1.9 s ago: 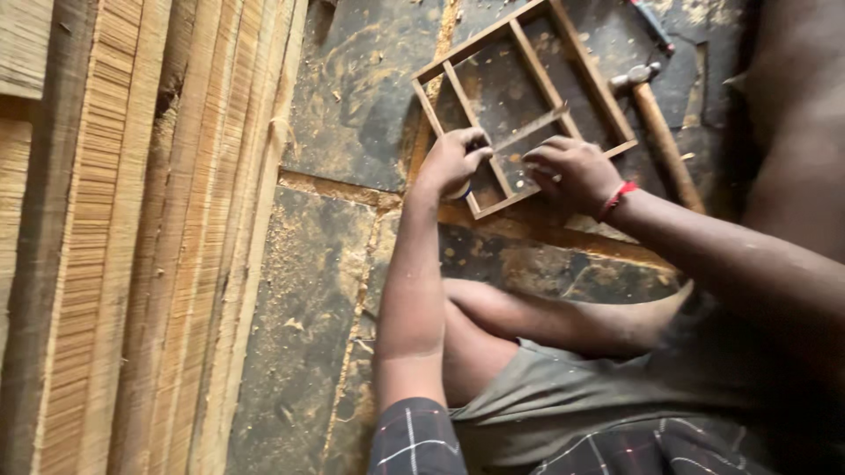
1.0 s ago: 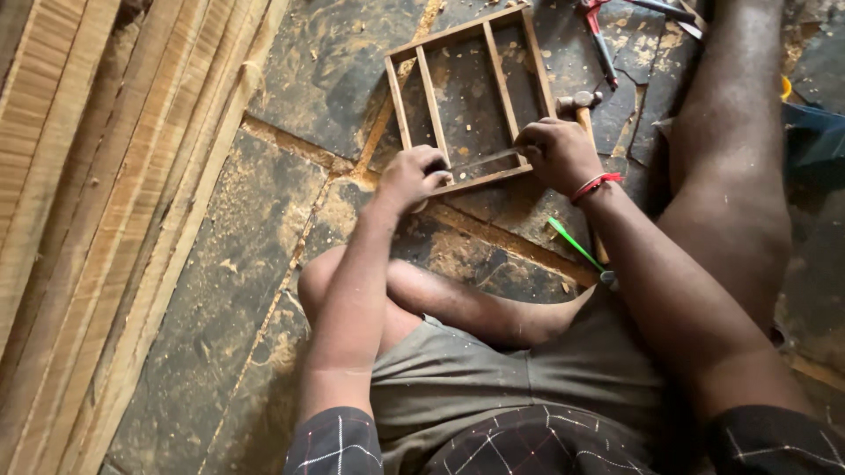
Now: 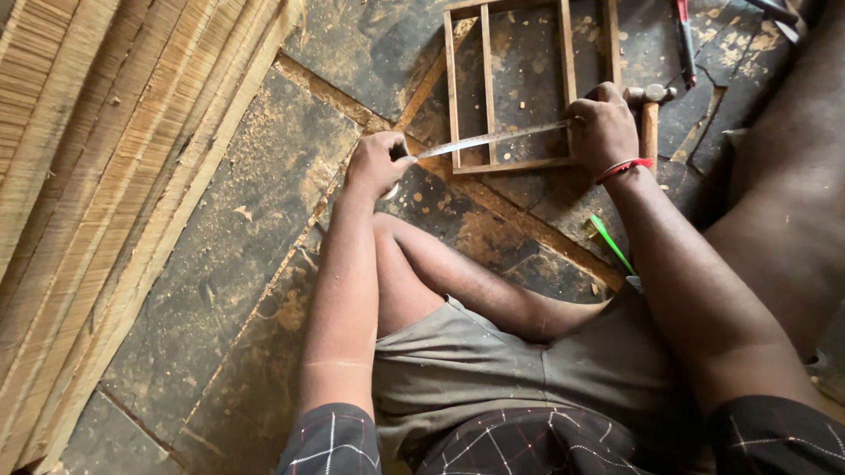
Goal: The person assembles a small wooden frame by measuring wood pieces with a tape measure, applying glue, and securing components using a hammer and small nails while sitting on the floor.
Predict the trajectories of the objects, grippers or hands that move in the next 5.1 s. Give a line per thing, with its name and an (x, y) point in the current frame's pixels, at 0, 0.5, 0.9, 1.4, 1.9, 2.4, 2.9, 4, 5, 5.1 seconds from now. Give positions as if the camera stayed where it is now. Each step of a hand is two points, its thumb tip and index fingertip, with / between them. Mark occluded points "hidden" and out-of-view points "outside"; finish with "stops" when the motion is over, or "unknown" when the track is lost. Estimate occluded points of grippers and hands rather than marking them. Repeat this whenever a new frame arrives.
white tape measure: (397, 154) (399, 150) (400, 147) (401, 143) (400, 144) (397, 143) (400, 138) (409, 124) (406, 137) (408, 139)
left hand: (412, 159)/(399, 153) (414, 158)/(401, 153) (414, 156)/(401, 151) (413, 151)/(402, 146) (414, 153)/(402, 152) (412, 150)/(400, 148) (409, 144)/(401, 143) (409, 125)/(411, 126) (410, 142)/(411, 138) (408, 145)/(412, 143)
right hand: (574, 119)/(565, 116) (572, 116)/(564, 117) (570, 117)/(564, 117) (572, 118)/(565, 117) (572, 115)/(565, 115) (579, 116)/(578, 99) (574, 115)/(576, 107) (581, 117)/(580, 100) (585, 153)/(586, 150) (582, 150)/(585, 148)

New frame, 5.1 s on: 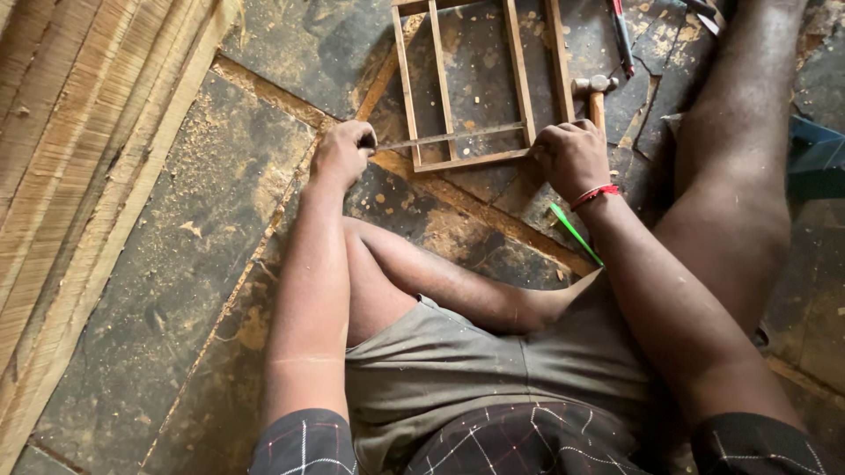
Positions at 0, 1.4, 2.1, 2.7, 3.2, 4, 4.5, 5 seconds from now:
white tape measure: (364, 142) (369, 146) (370, 146) (367, 141) (372, 160) (379, 150) hidden hidden
left hand: (365, 149)/(369, 147) (363, 153)/(370, 149) (367, 153)/(373, 150) (368, 148)/(370, 148) (377, 154)/(381, 148) (384, 149)/(379, 147) (429, 154)/(411, 154) (439, 158)/(426, 149)
right hand: (537, 149)/(540, 147) (538, 155)/(536, 156) (538, 152)/(538, 153) (536, 149)/(535, 152) (563, 149)/(563, 138) (529, 164)/(530, 146) (483, 187)/(480, 161) (481, 157)/(485, 157)

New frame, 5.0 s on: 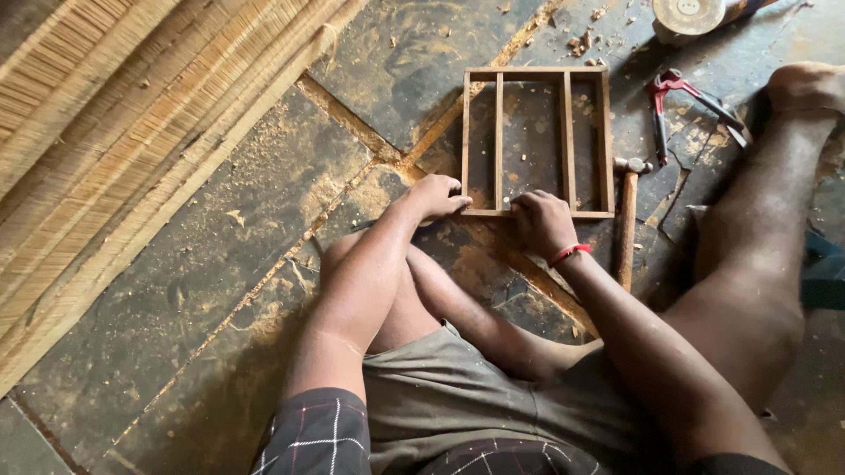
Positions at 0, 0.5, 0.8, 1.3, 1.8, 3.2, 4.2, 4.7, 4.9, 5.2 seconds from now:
small wooden frame: (537, 142) (535, 128) (533, 136) (551, 152) (551, 152) (561, 165) (502, 192) (509, 182) (511, 159) (513, 160)
short wooden slat: (499, 141) (499, 134) (495, 142) (509, 147) (509, 147) (508, 157) (457, 168) (454, 167) (453, 167) (454, 174)
short wooden slat: (569, 140) (569, 140) (569, 140) (569, 140) (569, 140) (583, 150) (567, 175) (553, 196) (549, 168) (552, 171)
left hand: (472, 202)/(461, 193) (472, 203)/(463, 196) (469, 212)/(459, 208) (469, 191)/(459, 189) (419, 188)/(415, 182) (517, 210)/(525, 217) (579, 170)/(568, 148) (530, 130)/(531, 127) (492, 65)/(483, 90) (497, 68)/(487, 88)
right hand: (513, 207)/(515, 208) (502, 200)/(504, 200) (501, 209)/(506, 208) (531, 257)/(533, 248) (599, 276)/(606, 271) (560, 213)/(590, 221) (525, 139)/(494, 88) (552, 128)/(530, 93) (568, 79)/(571, 55) (608, 61)/(603, 82)

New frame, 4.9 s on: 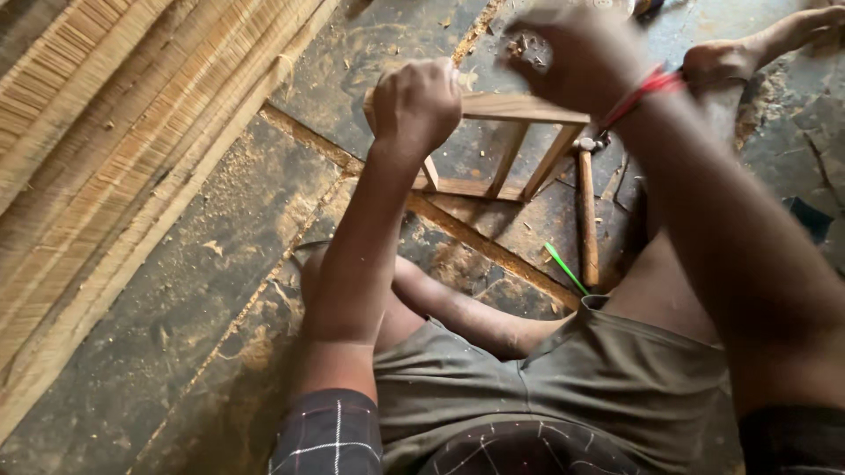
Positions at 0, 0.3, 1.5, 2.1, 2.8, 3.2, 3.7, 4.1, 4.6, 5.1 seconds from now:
small wooden frame: (478, 145) (480, 145) (484, 148) (474, 149) (476, 137) (483, 120) (484, 129) (484, 151) (470, 167) (457, 167)
short wooden slat: (428, 166) (429, 172) (388, 115) stops
short wooden slat: (510, 156) (512, 158) (521, 158) (516, 159) (514, 145) (520, 129) (516, 134) (513, 161) (499, 175) (503, 190)
left hand: (445, 77)/(440, 99) (449, 78)/(443, 97) (485, 197)/(485, 178) (493, 187)/(491, 182) (491, 191)/(496, 184) (496, 207)/(498, 190) (501, 235)/(499, 219) (444, 170)/(452, 160) (450, 229)/(450, 209) (487, 223)/(486, 217)
right hand: (510, 75)/(509, 57) (539, 58)/(538, 78) (535, 87)/(547, 95) (529, 93)/(528, 98) (564, 33)/(553, 57) (617, 34)/(576, 50) (581, 55)/(561, 73) (576, 96)/(559, 116) (568, 122)/(558, 131) (595, 135)/(565, 127)

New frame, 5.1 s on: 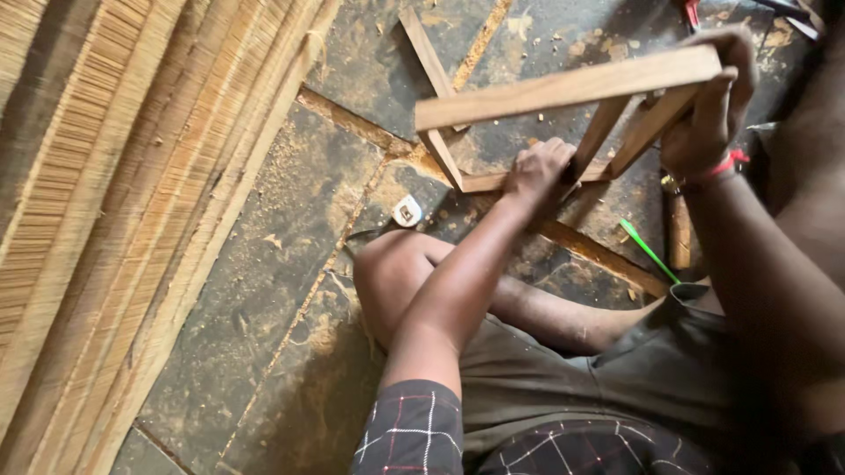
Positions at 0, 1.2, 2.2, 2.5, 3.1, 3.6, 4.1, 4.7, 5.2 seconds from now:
small wooden frame: (548, 132) (549, 117) (553, 92) (547, 99) (540, 111) (544, 115) (551, 107) (546, 117) (550, 134)
white tape measure: (407, 211) (407, 211) (407, 211) (407, 211) (407, 211) (407, 211) (445, 217) (497, 226) (576, 268)
short wooden slat: (598, 136) (592, 120) (610, 90) (608, 92) (606, 130) (594, 112) (597, 108) (598, 115) (602, 137)
left hand: (572, 159)/(570, 152) (584, 149)/(581, 132) (566, 146)/(576, 130) (629, 133)/(604, 79) (633, 79)/(622, 51) (635, 81)/(626, 64) (465, 209)/(447, 189) (498, 206)/(493, 195) (575, 258)/(568, 225)
right hand: (734, 66)/(690, 52) (729, 76)/(688, 41) (658, 132)/(670, 103) (653, 131)/(658, 97) (645, 139)/(650, 112) (647, 140)/(652, 108) (645, 140)/(649, 112) (648, 135)/(660, 91) (665, 133)/(676, 100)

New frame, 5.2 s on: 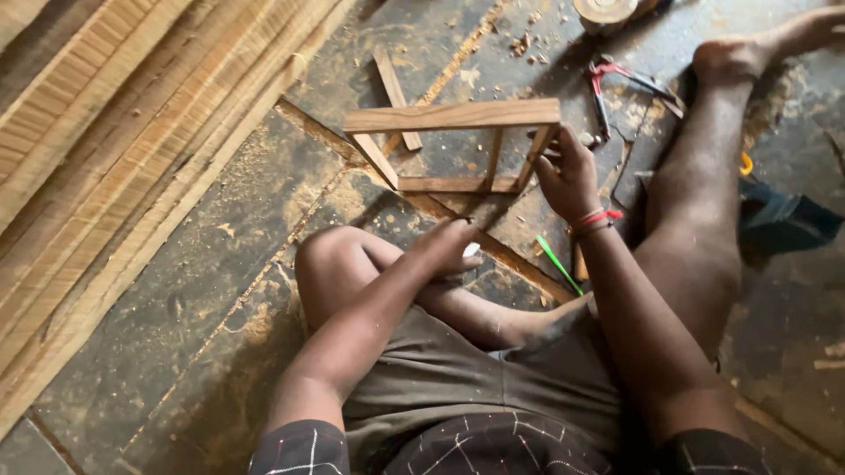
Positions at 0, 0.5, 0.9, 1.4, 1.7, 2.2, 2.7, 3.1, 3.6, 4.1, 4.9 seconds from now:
small wooden frame: (456, 149) (451, 163) (470, 159) (456, 192) (443, 187) (432, 180) (453, 182) (463, 185) (447, 183) (442, 163) (445, 183)
white tape measure: (470, 249) (478, 249) (486, 220) (475, 197) (464, 165) (457, 139) (371, 126) (391, 132) (419, 139) (448, 148) (407, 129)
short wooden slat: (396, 98) (396, 98) (396, 98) (396, 98) (396, 98) (396, 98) (396, 98) (355, 91) (342, 88) (338, 97) (338, 97)
short wooden slat: (494, 156) (485, 169) (511, 165) (489, 193) (472, 187) (463, 183) (482, 179) (491, 184) (476, 184) (468, 170) (470, 182)
left hand: (480, 262)/(475, 236) (497, 255)/(487, 240) (499, 218)/(491, 198) (487, 204)/(472, 192) (480, 167)/(462, 155) (474, 143)/(456, 124) (365, 133)/(387, 109) (377, 126)/(382, 113) (362, 107)/(365, 88) (464, 147)/(463, 125) (413, 140)/(409, 132)
right hand: (538, 157)/(543, 133) (520, 173)/(530, 145) (560, 137)/(579, 94) (520, 142)/(527, 140) (497, 135)/(509, 127) (478, 141)/(477, 129) (510, 150)/(506, 119) (520, 157)/(515, 130) (500, 153)/(501, 125) (459, 155)/(460, 142) (491, 125)/(488, 123)

